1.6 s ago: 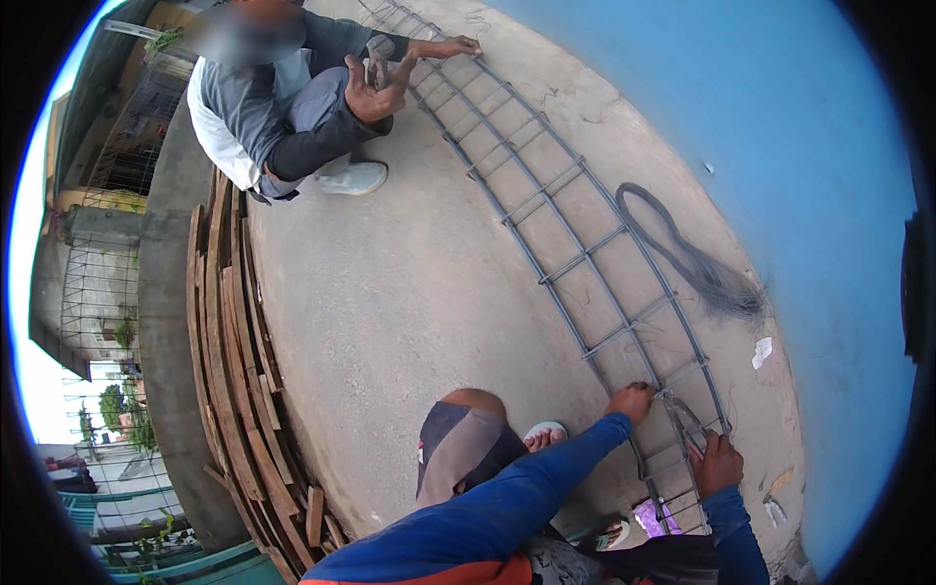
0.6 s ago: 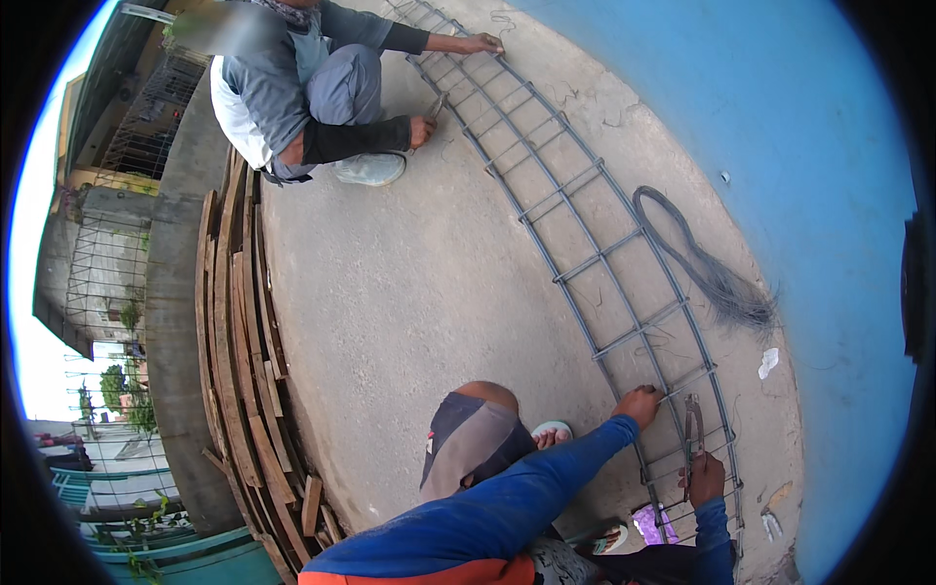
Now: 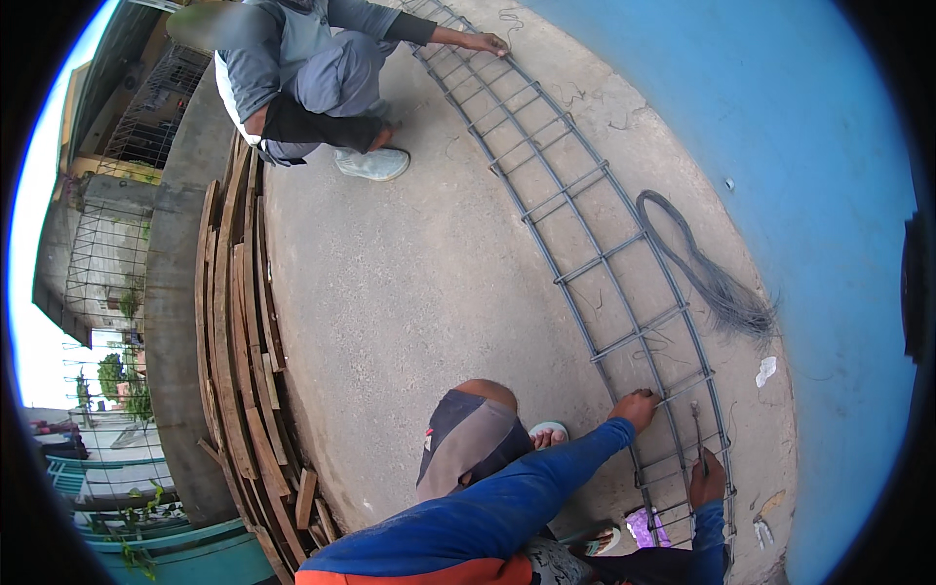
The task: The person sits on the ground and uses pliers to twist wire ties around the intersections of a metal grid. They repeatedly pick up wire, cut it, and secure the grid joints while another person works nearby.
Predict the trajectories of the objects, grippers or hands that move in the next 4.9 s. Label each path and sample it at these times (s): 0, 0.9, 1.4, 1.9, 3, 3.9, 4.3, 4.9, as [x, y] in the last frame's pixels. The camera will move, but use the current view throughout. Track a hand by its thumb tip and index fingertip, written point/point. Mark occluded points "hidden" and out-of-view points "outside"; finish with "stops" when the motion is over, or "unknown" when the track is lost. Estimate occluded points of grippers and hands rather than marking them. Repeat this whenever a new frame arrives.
metal pliers: [699, 439] [718, 458] [724, 488] [754, 456] hidden [754, 471] stops
looped bundle of tie wire: [702, 269] [702, 269] [702, 269] [702, 269] [693, 262] [851, 446] [823, 441] [805, 428]
left hand: [651, 408]/[655, 400] [650, 406]/[660, 399] [654, 408]/[660, 403] [658, 408]/[655, 400] [648, 408]/[644, 401] [680, 379]/[672, 360] [819, 513]/[835, 460] [780, 474]/[805, 408]
right hand: [700, 464]/[704, 451] [718, 478]/[724, 464] [726, 499]/[733, 486] [755, 477]/[760, 464] [708, 309]/[720, 257] [790, 493]/[837, 455] [744, 494]/[807, 457] unknown

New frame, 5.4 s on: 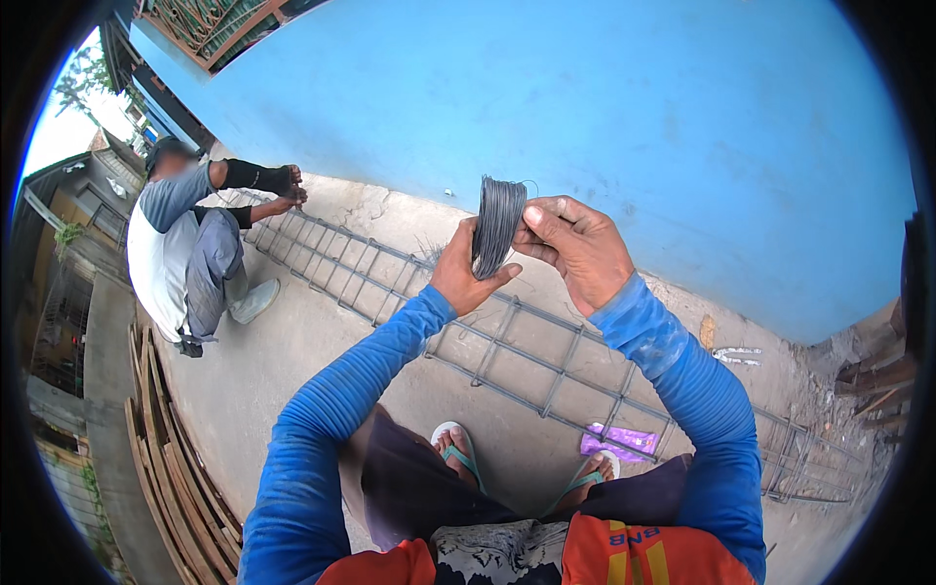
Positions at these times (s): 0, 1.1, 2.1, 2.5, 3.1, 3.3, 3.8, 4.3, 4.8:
looped bundle of tie wire: [494, 227] [492, 232] [498, 235] [500, 244] [494, 241] [501, 262] stops
thin tie wire strands: hidden [535, 206] [549, 210] [566, 226] [494, 228] [474, 229] [431, 231] [416, 188] [538, 256]
left hand: [520, 269]/[489, 221] [506, 270]/[481, 224] [509, 273]/[480, 226] [504, 277]/[482, 223] [502, 260]/[500, 224] [512, 254]/[521, 221] [428, 209]/[445, 212] [419, 180]/[435, 180] [543, 260]/[552, 273]
right hand: [536, 208]/[521, 212] [549, 216]/[529, 227] [556, 217]/[544, 229] [578, 219]/[581, 244] [849, 314]/[850, 330] [869, 311]/[867, 313] [526, 366]/[516, 348] [530, 377]/[524, 360] [672, 126]/[674, 104]

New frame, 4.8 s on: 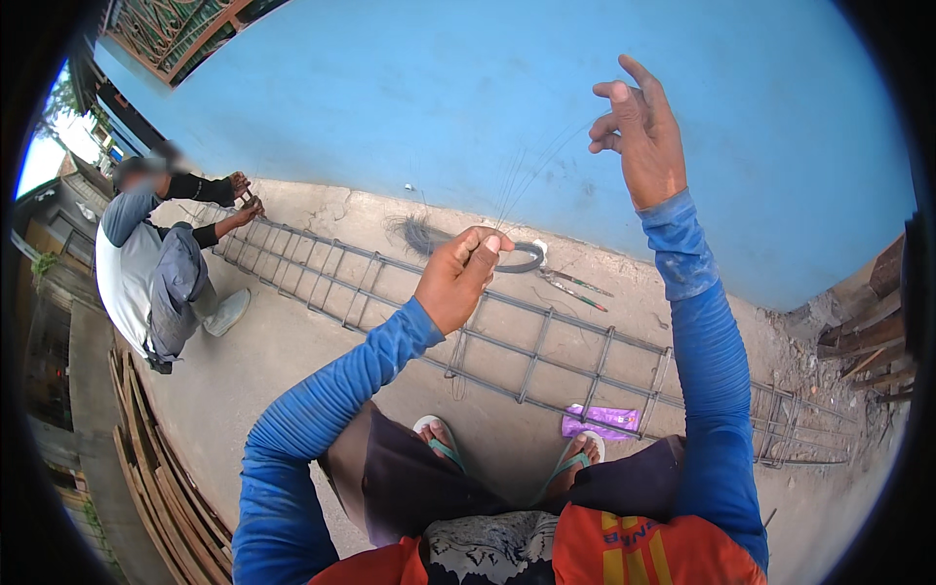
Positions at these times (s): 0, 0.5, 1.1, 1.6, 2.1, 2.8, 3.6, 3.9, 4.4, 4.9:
thin tie wire strands: [494, 237] [505, 237] [464, 235] [452, 236] [448, 230] [484, 231] [480, 211] [481, 215] [458, 176] [453, 151]
left hand: [499, 240]/[510, 253] [503, 246]/[515, 256] [457, 212]/[484, 222] [440, 204]/[467, 208] [437, 206]/[464, 210] [477, 232]/[505, 248] [468, 222]/[492, 229] [476, 224]/[498, 238] [441, 165]/[464, 180] [298, 129]/[301, 123]
right hand: [620, 96]/[623, 77] [574, 122]/[565, 111] [496, 231]/[494, 233] [468, 259]/[467, 261] [482, 228]/[480, 231] [519, 138]/[522, 139] [500, 160]/[497, 146] [501, 171]/[496, 165] [467, 197]/[478, 164] [592, 180]/[592, 189]

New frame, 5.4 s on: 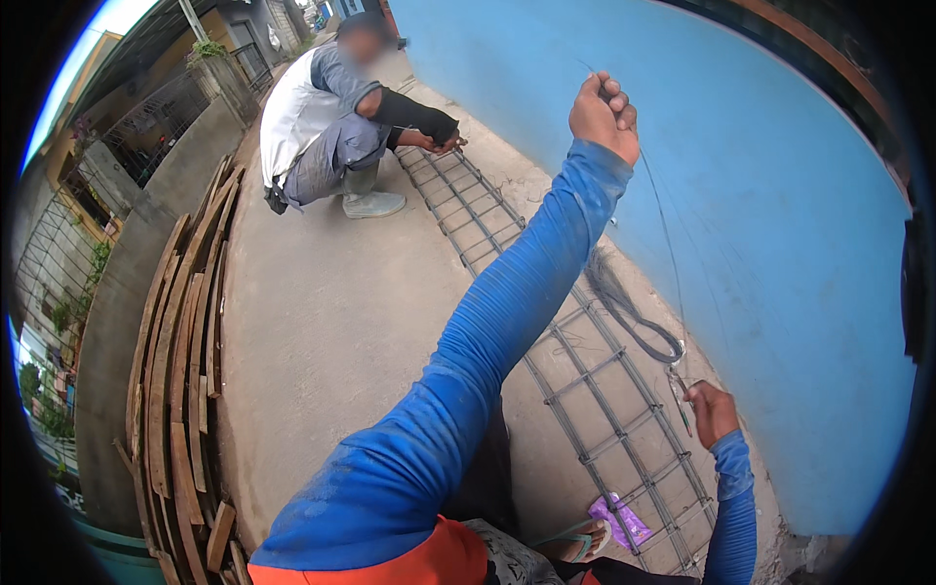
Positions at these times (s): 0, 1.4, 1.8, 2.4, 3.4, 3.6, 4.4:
thin tie wire strands: [670, 249] [691, 261] [759, 291] [609, 326] [591, 305] [726, 232] [680, 230]
left hand: [581, 81]/[589, 80] [628, 129]/[622, 134] unknown
right hand: [691, 384]/[691, 398] [727, 354]/[715, 362] [770, 367]/[759, 373] [659, 438]/[641, 452] [650, 471]/[634, 500] [850, 333]/[852, 317] [714, 309]/[704, 318]

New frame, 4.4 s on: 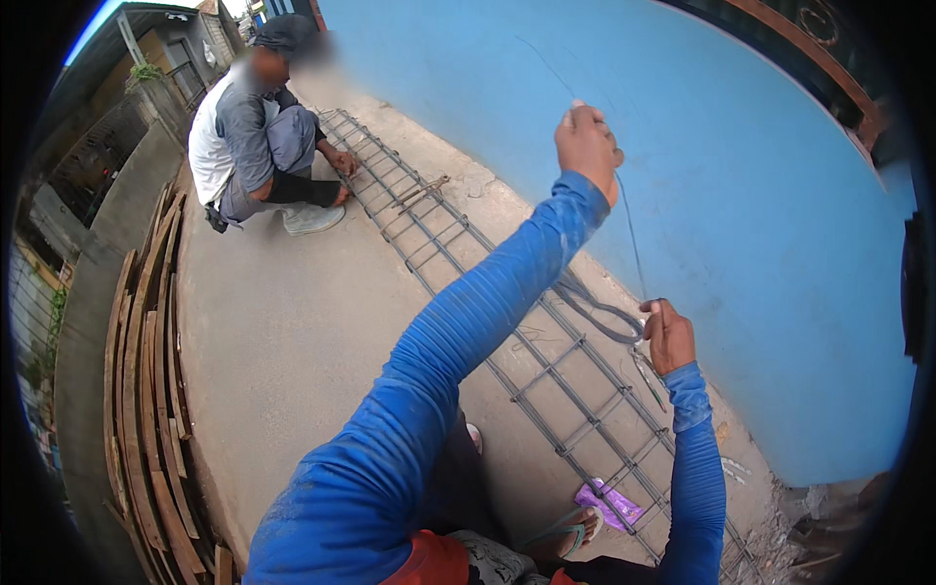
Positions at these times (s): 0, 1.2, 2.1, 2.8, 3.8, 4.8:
thin tie wire strands: [629, 219] [674, 321] [473, 366] [457, 417] [489, 416] [506, 414]
left hand: [584, 116]/[596, 130] [676, 314]/[682, 322] [485, 351]/[481, 356] [464, 400]/[467, 407] [491, 414]/[499, 403] [509, 409]/[510, 398]
right hand: [671, 294]/[662, 303] [687, 322]/[663, 304] [510, 410]/[534, 398] [517, 396]/[533, 390] [525, 410]/[528, 410] [517, 430]/[517, 426]

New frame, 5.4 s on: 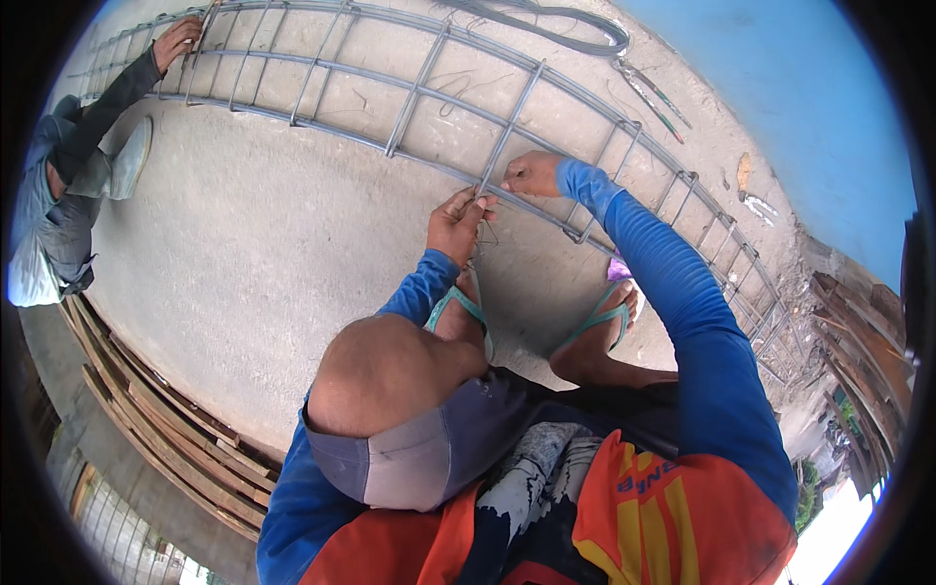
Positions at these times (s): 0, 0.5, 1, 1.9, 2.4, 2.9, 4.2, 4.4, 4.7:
thin tie wire strands: [488, 202] [480, 199] [466, 211] [466, 205] [471, 209] [483, 207] [487, 200] [482, 207] [474, 220]
left hand: [481, 202]/[485, 191] [475, 204]/[486, 194] [460, 207]/[477, 191] [472, 203]/[477, 190] [472, 203]/[471, 196] [480, 206]/[470, 197] [483, 202]/[480, 192] [481, 209]/[479, 195] [474, 239]/[469, 222]
right hand: [504, 179]/[512, 189] [499, 182]/[502, 173] [464, 247]/[475, 228] [456, 224]/[467, 228] [492, 240]/[493, 234] [520, 222]/[522, 217] [497, 178]/[505, 199] [490, 203]/[494, 214] [480, 206]/[483, 209]

